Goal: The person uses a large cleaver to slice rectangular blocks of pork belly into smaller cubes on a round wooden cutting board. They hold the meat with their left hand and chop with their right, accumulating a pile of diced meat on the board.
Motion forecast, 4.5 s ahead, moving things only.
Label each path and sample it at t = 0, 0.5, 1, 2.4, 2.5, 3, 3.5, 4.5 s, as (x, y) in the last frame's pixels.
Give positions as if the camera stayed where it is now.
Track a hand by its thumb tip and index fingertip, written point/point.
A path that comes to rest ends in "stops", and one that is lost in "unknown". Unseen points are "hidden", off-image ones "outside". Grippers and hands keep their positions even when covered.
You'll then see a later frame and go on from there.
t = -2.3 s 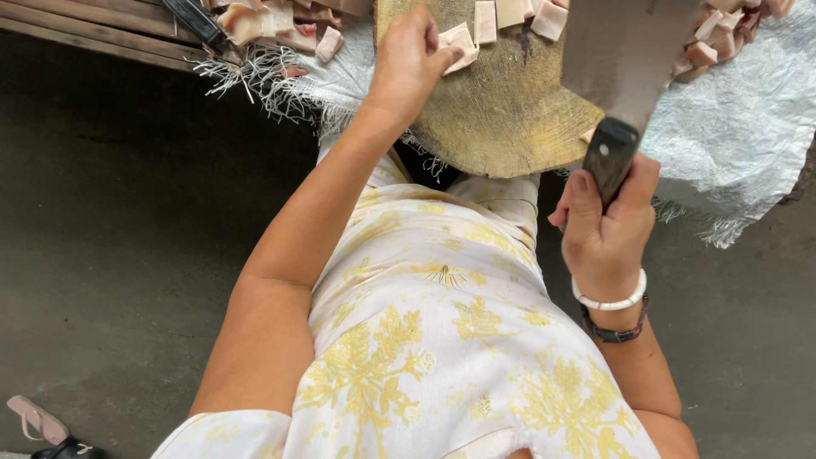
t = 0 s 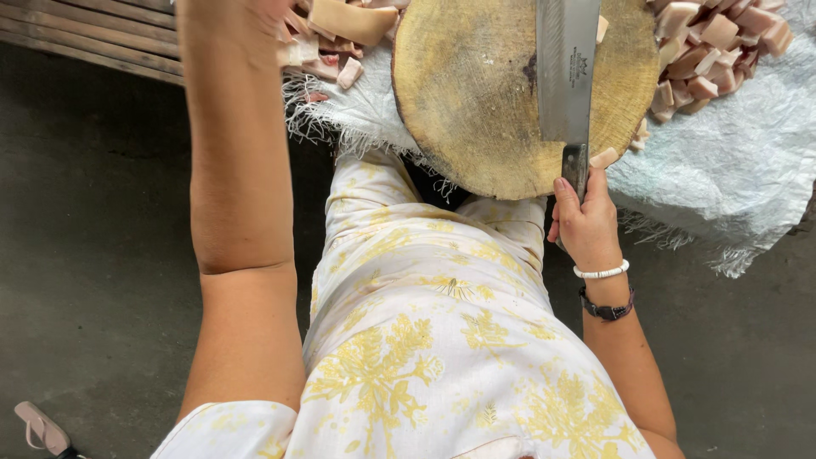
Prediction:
large cleaver with black handle: (567, 70) (553, 48) (555, 64) (551, 65) (559, 51) (653, 100) (611, 127) (540, 118)
pale pork belly strip: hidden hidden hidden (510, 26) (492, 71) (526, 80) (520, 106) (503, 99)
right hand: (558, 181)/(565, 180) (543, 164)/(565, 165) (545, 172)/(560, 185) (541, 165)/(546, 161) (555, 163)/(561, 163) (627, 186)/(645, 184) (600, 216)/(610, 214) (559, 210)/(571, 205)

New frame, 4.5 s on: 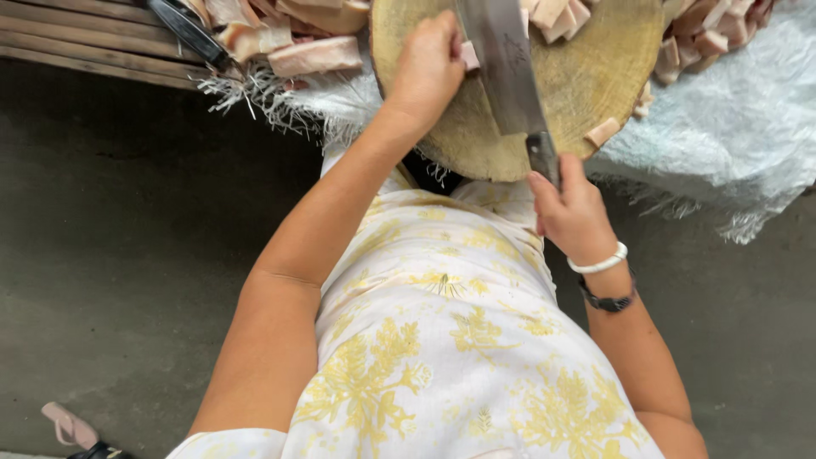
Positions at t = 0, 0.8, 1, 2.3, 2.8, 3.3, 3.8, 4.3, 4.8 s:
large cleaver with black handle: (507, 74) (543, 61) (562, 59) (575, 67) (507, 72) (490, 58) (510, 89) (583, 58) (534, 77)
wide pork belly strip: hidden hidden hidden (456, 47) (439, 23) (442, 33) (384, 29) (483, 46) (475, 47)
right hand: (533, 178)/(547, 172) (553, 163)/(560, 162) (564, 155)/(568, 154) (574, 173)/(592, 166) (534, 176)/(557, 168) (504, 141)/(533, 128) (538, 188)/(560, 177) (576, 158)/(592, 146) (552, 180)/(563, 175)

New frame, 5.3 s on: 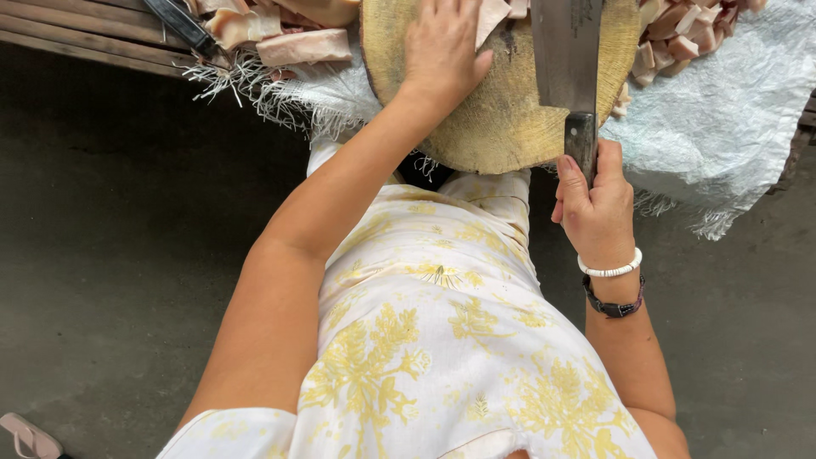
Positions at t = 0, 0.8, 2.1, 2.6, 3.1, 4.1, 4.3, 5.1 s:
large cleaver with black handle: (569, 57) (505, 65) (513, 69) (465, 81) (502, 63) (586, 47) (626, 54) (535, 66)
short pork belly strip: hidden (448, 47) (435, 45) (423, 53) hidden hidden hidden hidden
long pink pork belly strip: (303, 48) (303, 48) (303, 48) (303, 48) (314, 47) (457, 38) (457, 41) (430, 58)
left hand: (474, 54)/(462, 0) (426, 56)/(429, 44) (431, 68)/(418, 33) (415, 68)/(402, 43) (292, 55)/(295, 25) (424, 71)/(418, 37) (419, 73)/(414, 50) (414, 74)/(411, 52)
right hand: (561, 158)/(572, 157) (530, 161)/(544, 155) (527, 167)/(539, 154) (500, 183)/(519, 177) (520, 174)/(527, 167) (568, 150)/(580, 144) (563, 162)/(587, 161) (543, 167)/(554, 157)

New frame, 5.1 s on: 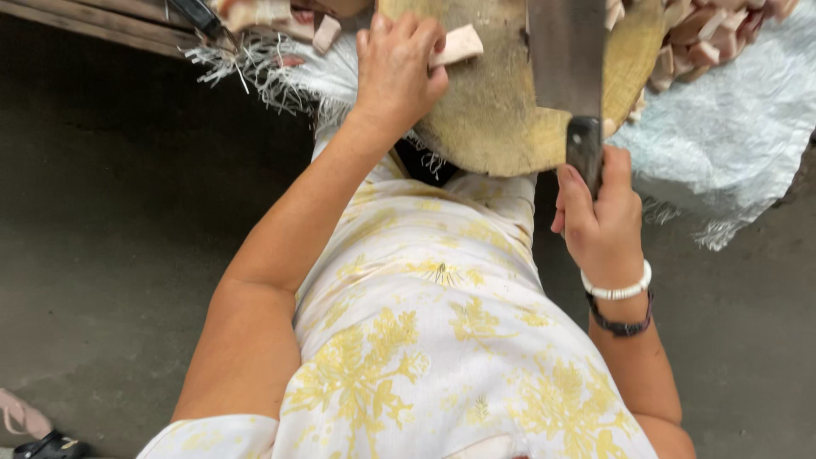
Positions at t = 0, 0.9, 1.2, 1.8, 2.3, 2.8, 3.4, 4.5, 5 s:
large cleaver with black handle: (569, 64) (631, 12) outside (301, 29) outside outside outside outside (436, 8)
honing steel with black handle: (196, 13) (196, 13) (166, 0) outside (279, 28) (288, 19) (319, 45) (360, 72) outside
left hand: (436, 62)/(436, 38) outside (224, 13)/(196, 27) (310, 122)/(310, 105) (317, 115)/(314, 87) (300, 105)/(285, 71) (312, 96)/(296, 65) (375, 101)/(368, 58) (366, 98)/(363, 71)
right hand: (567, 172)/(579, 161) (578, 167)/(598, 156) (533, 134)/(548, 125) (411, 70)/(435, 70) (446, 15)/(464, 8) (457, 20)/(471, 3) (477, 35)/(488, 11) (495, 69)/(495, 30) (512, 52)/(509, 4)

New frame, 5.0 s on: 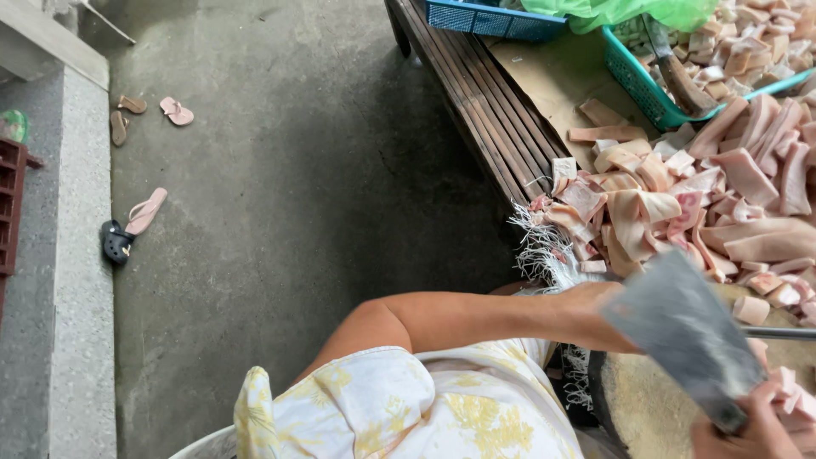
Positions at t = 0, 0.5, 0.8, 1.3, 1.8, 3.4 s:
large cleaver with black handle: (689, 338) (669, 327) (656, 320) outside outside (807, 375)
honing steel with black handle: (762, 331) (688, 299) (789, 320) (744, 333) (728, 334) (585, 190)
left hand: (638, 337)/(642, 323) (637, 326)/(645, 305) (650, 330)/(664, 320) (632, 330)/(638, 311) (619, 341)/(622, 328) unknown

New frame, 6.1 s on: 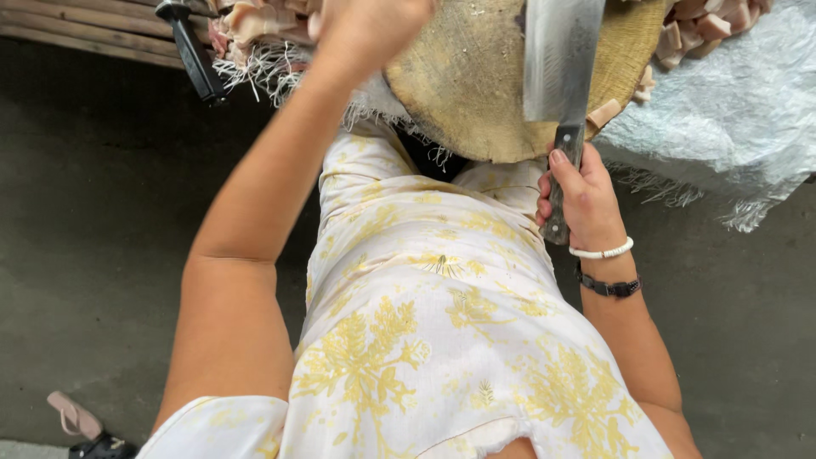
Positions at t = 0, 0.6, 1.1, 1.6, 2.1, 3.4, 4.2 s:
large cleaver with black handle: (561, 70) (576, 45) (557, 56) (562, 53) (494, 75) (582, 44) (486, 73)
flat pale pork belly strip: hidden (465, 30) (460, 48) (466, 47) (453, 56) hidden hidden
curved pink pork belly strip: hidden (350, 54) (350, 54) (350, 54) (350, 54) (473, 41) (447, 56)
left hand: (425, 3)/(435, 3) (422, 56)/(430, 51) (430, 71)/(433, 69) (446, 71)/(445, 58) (447, 59)/(447, 43) (430, 59)/(438, 55) (423, 82)/(423, 73)
right hand: (555, 155)/(552, 155) (562, 159)/(588, 136) (549, 168)/(564, 156) (553, 163)/(566, 146) (516, 179)/(525, 174) (564, 142)/(576, 134) (511, 177)/(530, 159)

